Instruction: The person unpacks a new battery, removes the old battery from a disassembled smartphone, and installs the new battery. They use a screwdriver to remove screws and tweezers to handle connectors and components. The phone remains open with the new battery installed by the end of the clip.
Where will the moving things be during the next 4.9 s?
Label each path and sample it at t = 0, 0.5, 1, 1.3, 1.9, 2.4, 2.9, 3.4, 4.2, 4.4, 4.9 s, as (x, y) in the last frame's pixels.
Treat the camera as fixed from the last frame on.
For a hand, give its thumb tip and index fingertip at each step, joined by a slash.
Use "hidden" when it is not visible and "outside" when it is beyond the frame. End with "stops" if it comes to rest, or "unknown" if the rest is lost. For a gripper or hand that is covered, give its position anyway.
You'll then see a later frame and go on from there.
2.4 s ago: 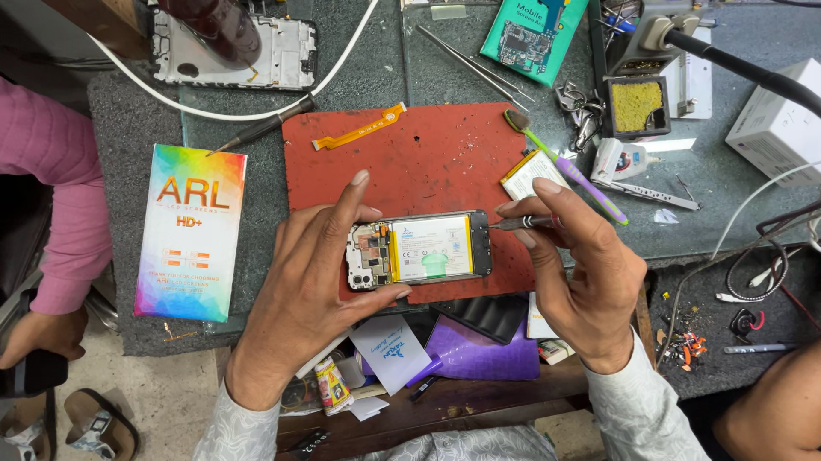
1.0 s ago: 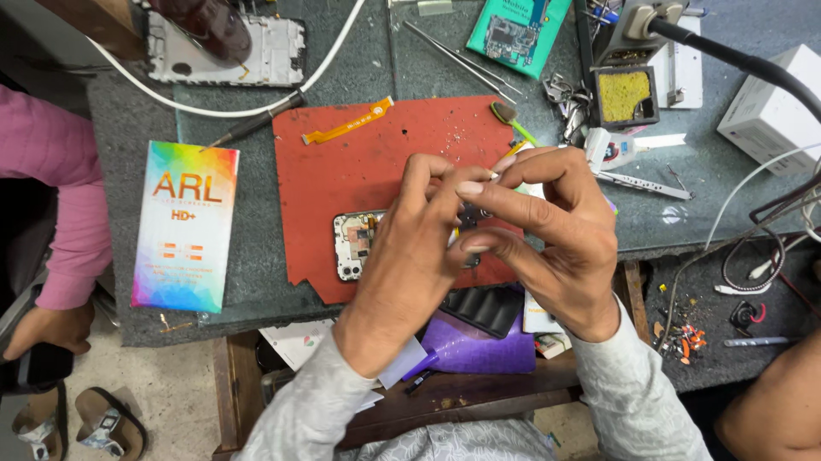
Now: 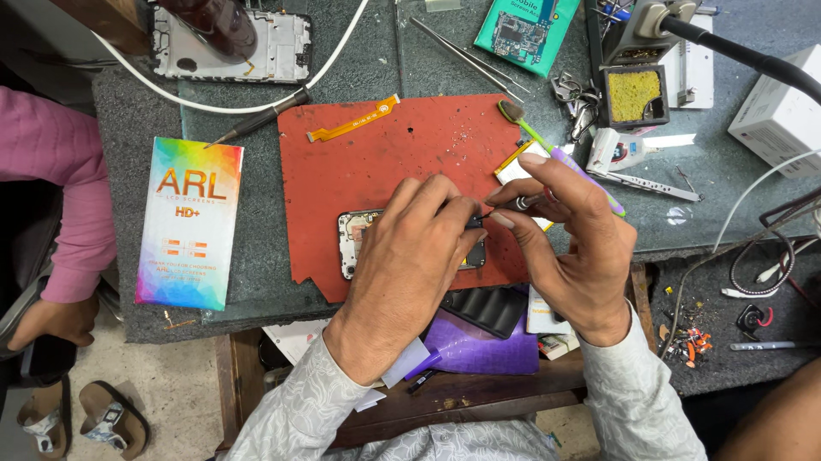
silver screwdriver with red cap: (518, 204) (526, 202) (564, 206) (563, 206) (557, 202) (558, 200) (536, 190) (510, 195) (509, 198) (508, 192) (502, 194)
left hand: (479, 239)/(473, 211) (479, 241)/(472, 214) (456, 236)/(462, 225) (466, 228)/(460, 217) (281, 76)/(272, 75) (286, 81)/(278, 74) (399, 187)/(400, 157) (457, 228)/(469, 190) (502, 212)/(482, 185) (491, 206)/(490, 177) (500, 216)/(473, 182)
right hand: (505, 209)/(534, 157) (511, 211)/(549, 159) (540, 208)/(597, 167) (544, 208)/(604, 169) (540, 205)/(597, 166) (540, 206)/(596, 164) (528, 195)/(571, 145) (494, 200)/(516, 158) (505, 204)/(506, 158) (531, 190)/(517, 147) (504, 207)/(504, 152)

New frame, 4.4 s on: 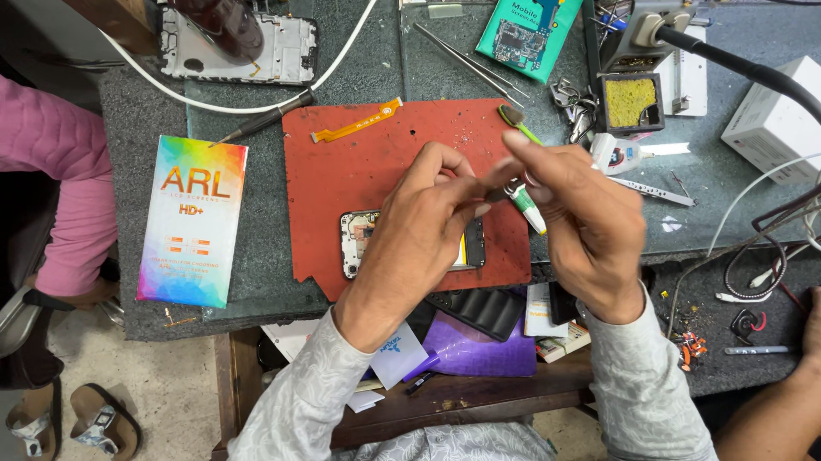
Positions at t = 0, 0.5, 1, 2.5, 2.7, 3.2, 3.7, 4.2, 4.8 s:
silver screwdriver with red cap: (508, 190) (502, 191) (535, 190) (513, 214) (505, 217) (497, 215) (495, 217) (499, 218) (540, 208)
left hand: (491, 204)/(490, 176) (499, 215)/(473, 181) (487, 219)/(481, 193) (467, 258)/(470, 216) (464, 253)/(470, 212) (452, 245)/(479, 213) (490, 238)/(476, 192) (478, 238)/(471, 213) (481, 241)/(470, 222)
right hand: (530, 188)/(517, 146) (503, 205)/(505, 150) (518, 200)/(566, 136) (506, 219)/(535, 170) (496, 223)/(518, 182) (497, 225)/(493, 188) (498, 220)/(493, 172) (498, 231)/(489, 176) (530, 221)/(578, 151)

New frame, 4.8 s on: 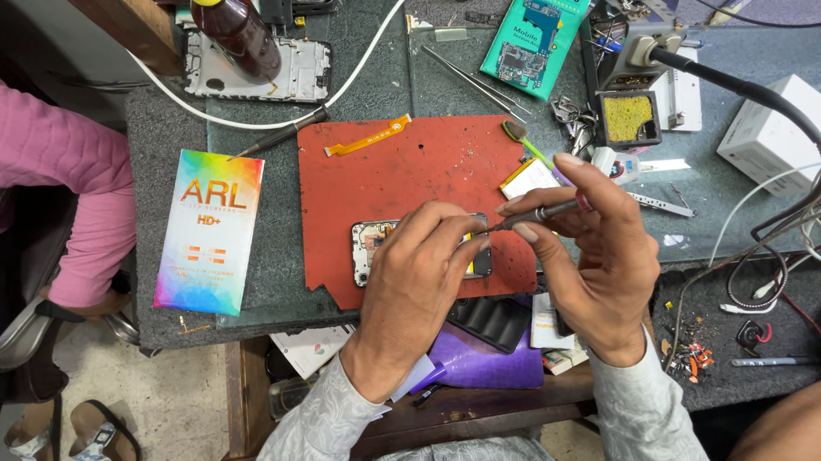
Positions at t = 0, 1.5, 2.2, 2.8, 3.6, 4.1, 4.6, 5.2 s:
opened smartphone: (422, 251) (412, 237) (405, 232) stops
silver screwdriver with red cap: (536, 214) (535, 242) (506, 207) (485, 203) (479, 211) (512, 206) (555, 203) (550, 211)
black plastic phone speaker cover: (482, 250) (465, 226) (456, 215) hidden hidden (458, 221) (456, 213) (456, 213)
left hand: (481, 246)/(471, 229) (445, 273)/(437, 206) (431, 267)/(427, 200) (470, 221)/(472, 202) (471, 227)/(469, 195) (475, 248)/(456, 205) (342, 108)/(346, 107) (310, 91)/(316, 77)
right hand: (527, 227)/(569, 159) (528, 244)/(565, 200) (503, 211)/(525, 158) (499, 220)/(486, 172) (475, 230)/(473, 174) (500, 221)/(530, 159) (534, 205)/(603, 165) (531, 221)/(591, 176)

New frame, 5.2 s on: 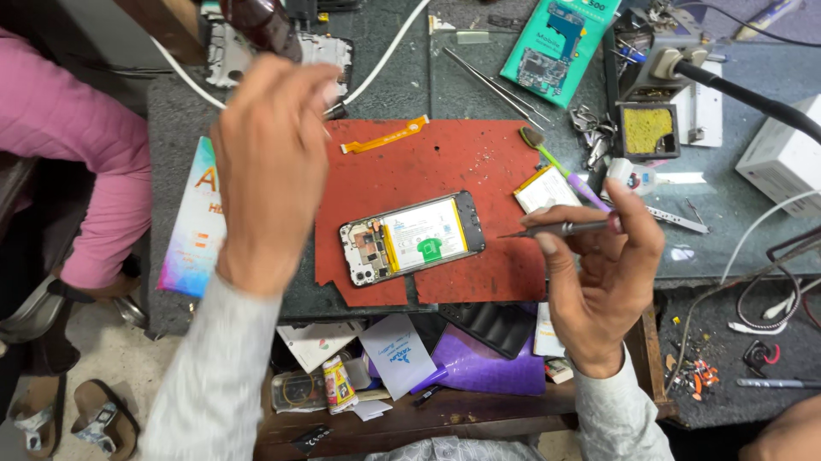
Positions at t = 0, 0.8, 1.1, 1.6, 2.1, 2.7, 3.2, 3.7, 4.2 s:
silver screwdriver with red cap: (564, 228) (522, 251) (505, 247) (508, 251) (508, 245) (546, 248) (591, 227) (559, 233) (523, 244)
black plastic phone speaker cover: (471, 222) (472, 227) (460, 208) hidden hidden (467, 215) (469, 228) stops
left hand: (333, 95)/(339, 82) (448, 262)/(465, 230) (470, 269)/(481, 235) (488, 265)/(481, 230) (488, 260)/(480, 241) (491, 274)/(485, 240) (349, 109)/(358, 101) (333, 109)/(338, 100) (452, 272)/(448, 192)
right hand: (544, 236)/(608, 196) (511, 257)/(541, 222) (507, 253)/(506, 223) (513, 258)/(520, 219) (507, 258)/(512, 205) (530, 260)/(586, 213) (567, 221)/(629, 215) (547, 235)/(577, 239) (536, 260)/(533, 236)

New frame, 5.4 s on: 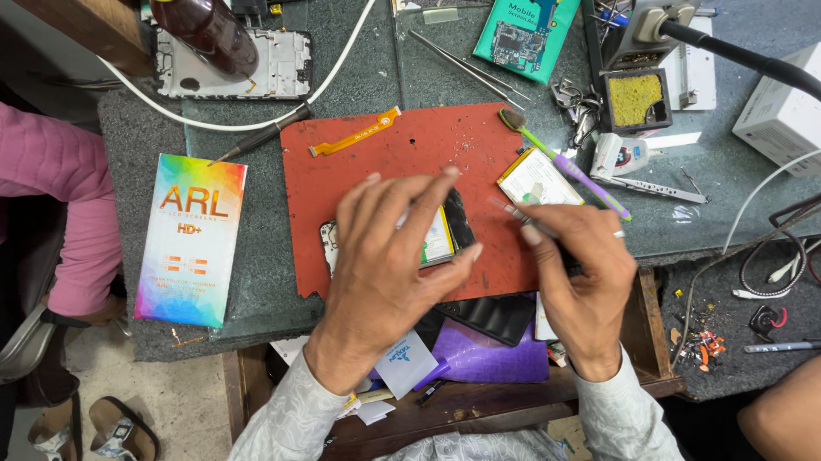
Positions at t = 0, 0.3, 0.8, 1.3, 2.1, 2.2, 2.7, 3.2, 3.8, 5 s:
silver screwdriver with red cap: (532, 223) (587, 193) (578, 186) (565, 181) stops
black plastic phone speaker cover: (458, 220) (354, 166) (349, 169) stops
left hand: (472, 249)/(446, 167) (381, 201)/(339, 121) (317, 252)/(305, 209) (378, 296)/(351, 238) (382, 301)/(359, 248) (383, 302)/(359, 249) (377, 300)/(358, 252) (374, 300)/(357, 252) (373, 298)/(355, 249) (379, 300)/(363, 255)
right hand: (533, 229)/(529, 209) (585, 199)/(587, 177) (571, 199)/(576, 169) (470, 232)/(462, 204) (454, 233)/(445, 204) (454, 232)/(446, 202) (453, 237)/(441, 204) (454, 230)/(448, 207) (454, 266)/(450, 201) (443, 296)/(447, 205)

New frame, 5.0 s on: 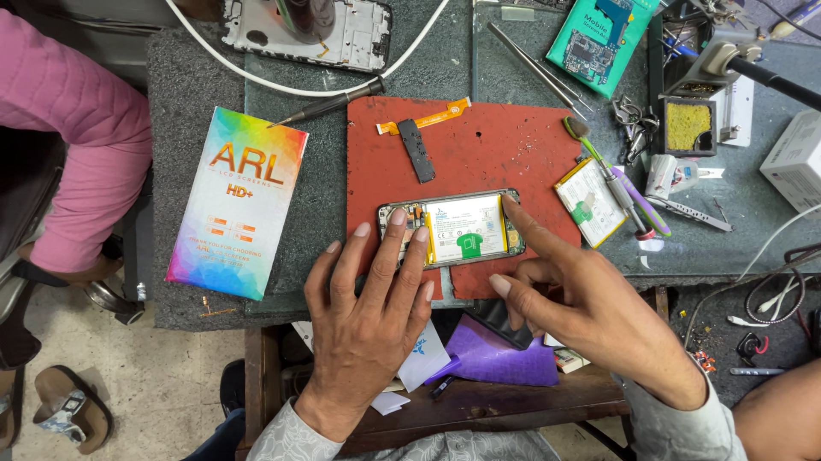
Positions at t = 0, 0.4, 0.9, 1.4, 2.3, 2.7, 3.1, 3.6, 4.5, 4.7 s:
right hand: (501, 290)/(506, 200) (500, 286)/(509, 200) (535, 232)/(532, 193) (536, 224)/(519, 193) (529, 215)/(516, 198) (522, 223)/(516, 202) (488, 266)/(485, 230) (489, 265)/(482, 238) (497, 253)/(479, 239) (489, 259)/(479, 239)

